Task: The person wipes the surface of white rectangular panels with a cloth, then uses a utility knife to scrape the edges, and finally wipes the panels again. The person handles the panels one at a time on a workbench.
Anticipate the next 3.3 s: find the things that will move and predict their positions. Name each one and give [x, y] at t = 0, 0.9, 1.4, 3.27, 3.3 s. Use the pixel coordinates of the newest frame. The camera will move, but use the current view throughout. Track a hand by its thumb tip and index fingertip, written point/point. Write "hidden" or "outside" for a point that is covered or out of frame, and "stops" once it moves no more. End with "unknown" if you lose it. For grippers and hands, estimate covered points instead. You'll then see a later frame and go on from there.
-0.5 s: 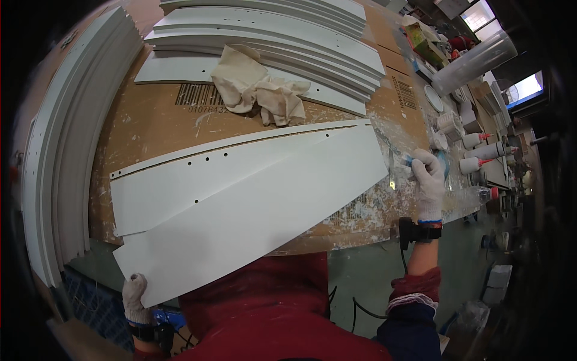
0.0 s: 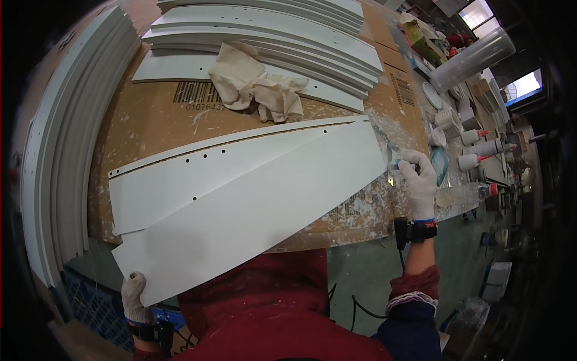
plain white rectangular panel: [260, 207] [261, 209] [262, 215] [245, 228] [248, 227]
thin metal scraping blade: hidden hidden [388, 132] [304, 140] [331, 129]
left hand: [136, 274]/[140, 267] [138, 273]/[144, 269] [153, 276]/[154, 269] [178, 275]/[183, 276] [178, 275]/[183, 275]
right hand: [401, 166]/[403, 158] [412, 164]/[416, 154] [390, 143]/[395, 137] [307, 154]/[311, 151] [333, 143]/[337, 139]

